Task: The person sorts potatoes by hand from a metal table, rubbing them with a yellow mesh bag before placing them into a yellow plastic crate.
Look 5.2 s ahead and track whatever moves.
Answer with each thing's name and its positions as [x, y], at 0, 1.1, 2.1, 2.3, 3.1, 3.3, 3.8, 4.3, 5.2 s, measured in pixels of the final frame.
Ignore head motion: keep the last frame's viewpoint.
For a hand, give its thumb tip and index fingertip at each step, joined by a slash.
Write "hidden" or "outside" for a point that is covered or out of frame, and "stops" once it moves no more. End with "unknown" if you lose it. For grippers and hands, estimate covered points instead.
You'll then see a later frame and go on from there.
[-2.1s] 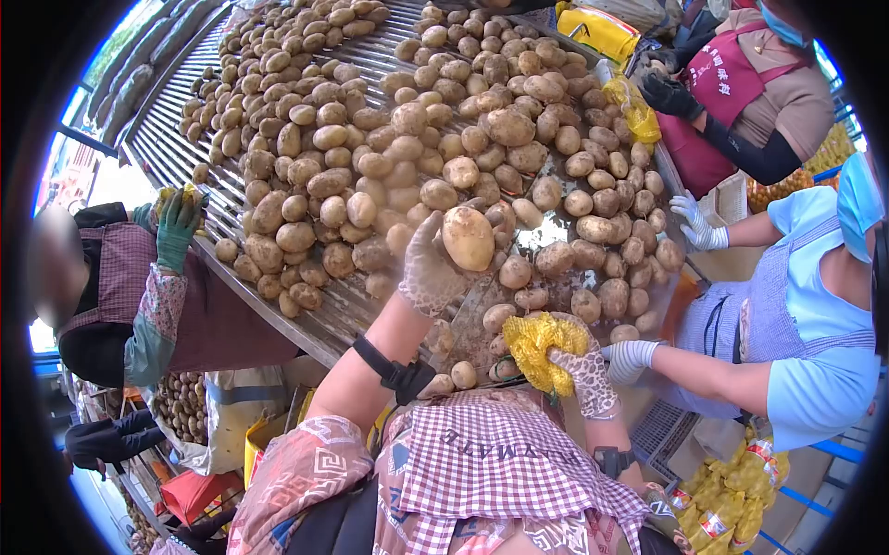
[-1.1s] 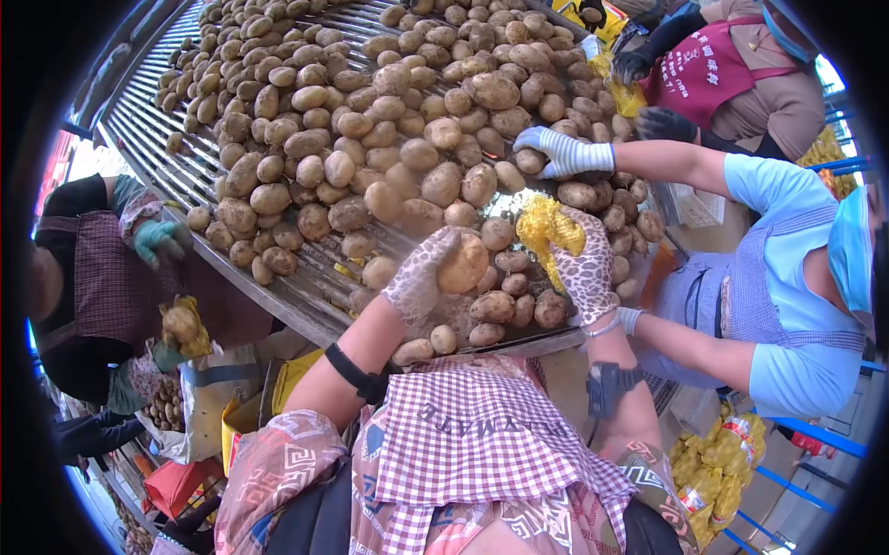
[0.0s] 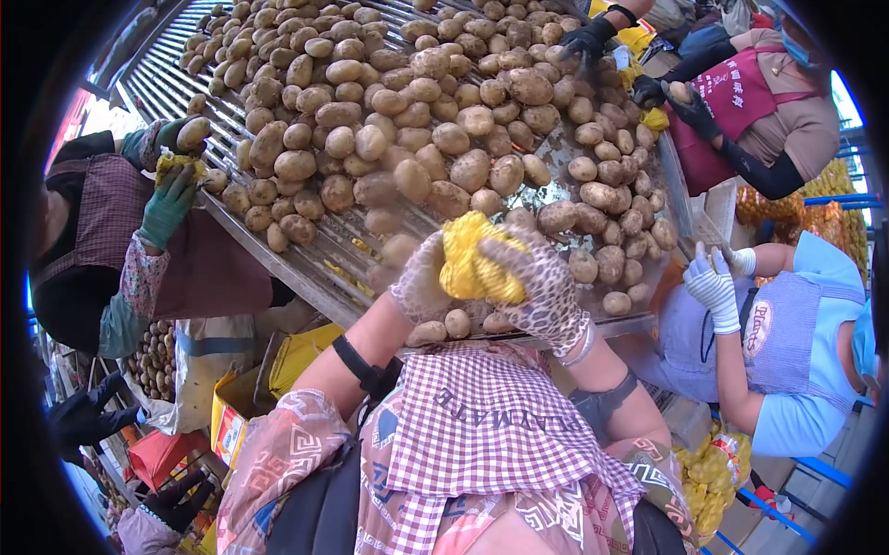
yellow mesh bag: [478, 258] [455, 261] [437, 264] [448, 231] [601, 234] [585, 256] [580, 262] [518, 211] [549, 209]
left hand: [454, 225]/[485, 227] [447, 231]/[464, 226] [421, 224]/[452, 230] [386, 251]/[417, 252] [308, 268]/[294, 246] [452, 195]/[457, 168] [504, 211]/[511, 175] [513, 208]/[526, 191] [443, 214]/[485, 215]
right hand: [490, 288]/[493, 240] [490, 277]/[468, 242] [467, 270]/[455, 250] [470, 253]/[462, 213] [610, 239]/[620, 226] [594, 265]/[607, 252] [585, 271]/[601, 257] [533, 247]/[552, 196] [547, 218]/[557, 194]

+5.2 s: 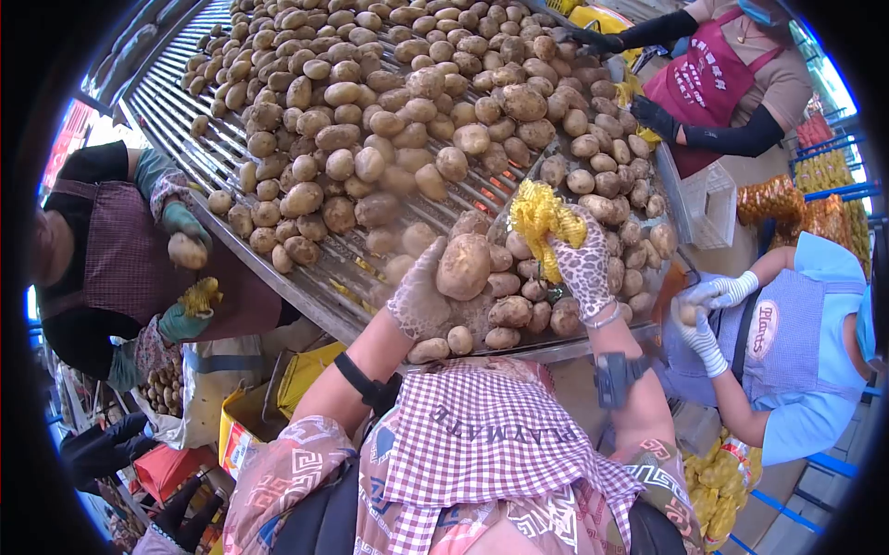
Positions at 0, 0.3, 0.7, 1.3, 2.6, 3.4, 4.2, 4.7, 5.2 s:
yellow mesh bag: [545, 223] [531, 231] [489, 247] [513, 240] [476, 253] [555, 268] [592, 313] [531, 227] [529, 245]
large brown potato: [464, 266] [453, 267] [468, 283] [474, 283] [440, 285] [319, 393] hidden hidden hidden
left hand: [440, 233]/[482, 233] [438, 233]/[477, 237] [459, 248]/[475, 258] [474, 302]/[484, 254] [419, 245]/[470, 248] [300, 383]/[308, 380] [482, 208]/[456, 163] [516, 278]/[510, 203] [500, 276]/[477, 204]
right hand: [543, 233]/[552, 209] [537, 239]/[546, 218] [492, 260]/[506, 219] [513, 254]/[518, 221] [501, 248]/[510, 213] [572, 281]/[581, 261] [601, 320]/[611, 305] [534, 256]/[559, 204] [545, 266]/[557, 227]

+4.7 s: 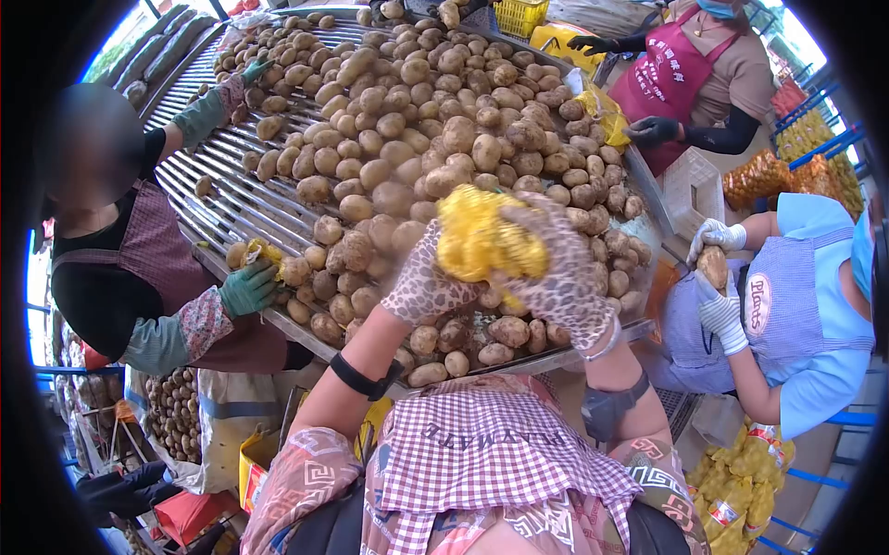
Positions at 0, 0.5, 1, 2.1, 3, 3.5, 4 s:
yellow mesh bag: [486, 237] [486, 252] [448, 270] [526, 319] [556, 323] [489, 253] [435, 290]
brown potato: hidden hidden hidden hidden [492, 252] [449, 267] [403, 329]
left hand: [489, 288]/[476, 223] [475, 289]/[446, 228] [395, 249]/[439, 240] [369, 426]/[357, 416] [487, 243]/[508, 220] [430, 241]/[467, 232] [386, 304]/[408, 294]
right hand: [494, 262]/[507, 212] [506, 270]/[505, 232] [472, 290]/[466, 257] [532, 334]/[543, 310] [555, 334]/[576, 312] [508, 272]/[531, 227] [453, 301]/[443, 277]

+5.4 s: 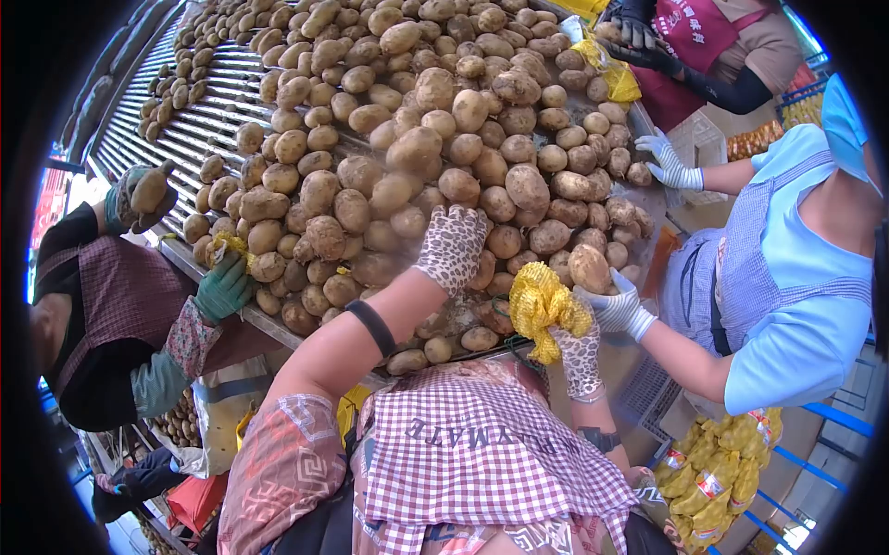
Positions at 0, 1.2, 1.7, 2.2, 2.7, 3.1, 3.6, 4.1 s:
yellow mesh bag: [546, 308] [552, 258] [584, 300] [564, 323] [499, 274] [413, 300] [490, 314] [511, 319]
smooth oblong potato: hidden [451, 278] [435, 264] [441, 294] [447, 329] [342, 400] hidden hidden
round potato: hidden hidden hidden hidden [464, 282] [346, 357] hidden hidden
left hand: [476, 246]/[480, 224] [426, 238]/[480, 237] [454, 253]/[460, 236] [513, 274]/[510, 232] [474, 310]/[488, 246] [342, 389]/[355, 318] [286, 393]/[278, 387] [511, 221]/[539, 180]
right hand: [545, 323]/[566, 294] [546, 279]/[576, 244] [574, 301]/[584, 284] [561, 337]/[583, 318] [514, 297]/[525, 270] [440, 307]/[424, 279] [501, 329]/[502, 294] [517, 335]/[528, 302]

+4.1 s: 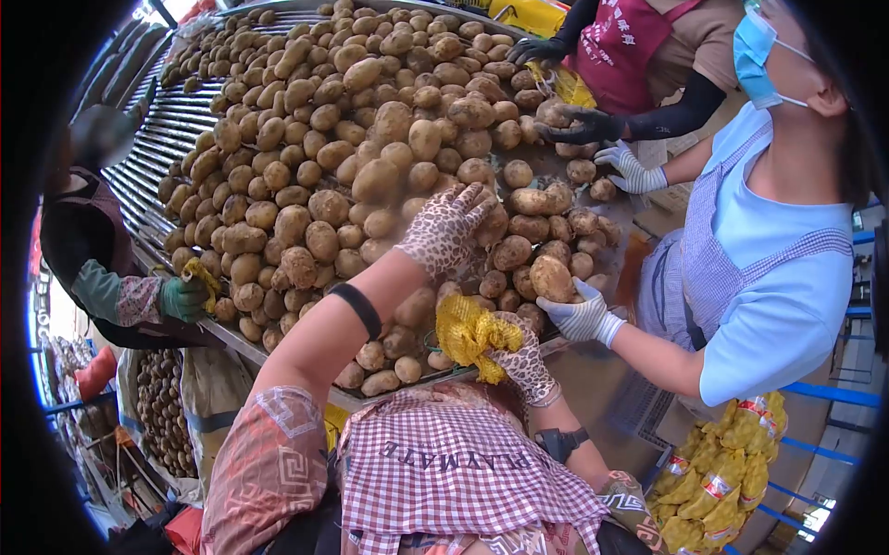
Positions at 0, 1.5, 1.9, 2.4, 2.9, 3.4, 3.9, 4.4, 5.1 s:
yellow mesh bag: [474, 334] [574, 296] [576, 303] [562, 298] [416, 278] [356, 301] [427, 252] [349, 281] [479, 265]
round potato: hidden hidden hidden [465, 256] [431, 266] [392, 278] [352, 292] [344, 289] [309, 441]
left hand: [466, 239]/[489, 196] [474, 267]/[467, 238] [450, 261]/[474, 244] [457, 277]/[464, 235] [448, 320]/[430, 249] [354, 290]/[388, 264] [324, 273]/[356, 263] [324, 276]/[351, 266] [294, 439]/[303, 434]
right hand: [481, 349]/[490, 317] [582, 310]/[591, 288] [576, 321]/[602, 301] [569, 315]/[589, 294] [423, 310]/[438, 245] [398, 309]/[380, 273] [425, 268]/[432, 239] [383, 298]/[362, 268] [484, 283]/[502, 256]

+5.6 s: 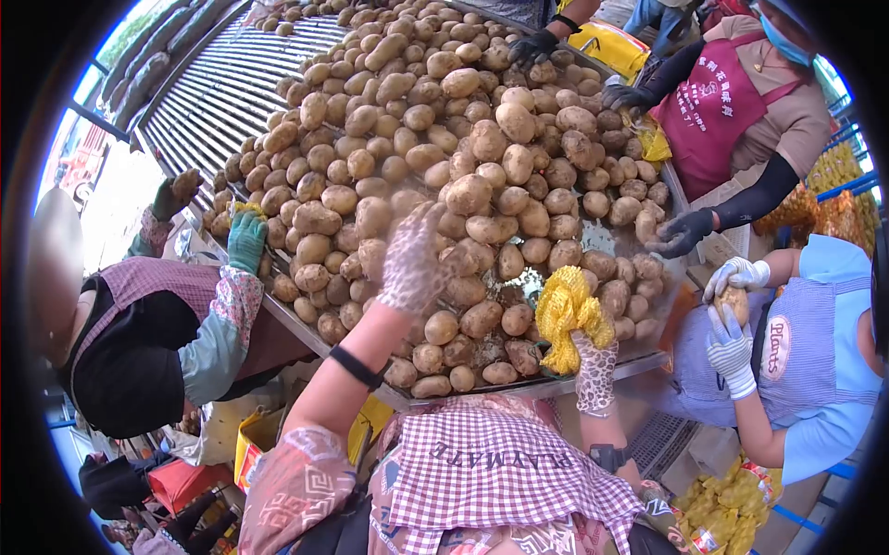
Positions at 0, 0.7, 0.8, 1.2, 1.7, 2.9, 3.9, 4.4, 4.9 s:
yellow mesh bag: [571, 315] [511, 254] [467, 267] [470, 270] [488, 288] [476, 313] [470, 287] [506, 333] [527, 352]
large oval potato: hidden [456, 247] [453, 249] [444, 261] [434, 273] [414, 284] [414, 276] [326, 360] hidden
left hand: [458, 245]/[437, 205] [435, 225]/[475, 216] [445, 236]/[480, 227] [435, 239]/[466, 231] [405, 241]/[436, 238] [377, 261]/[417, 257] [390, 256]/[408, 253] [297, 347]/[320, 337] [317, 412]/[313, 413]
right hand: [567, 329]/[589, 307] [510, 292]/[535, 242] [485, 298]/[498, 250] [496, 297]/[507, 258] [492, 310]/[502, 275] [491, 335]/[482, 296] [484, 318]/[469, 285] [513, 347]/[508, 314] [525, 368]/[531, 331]

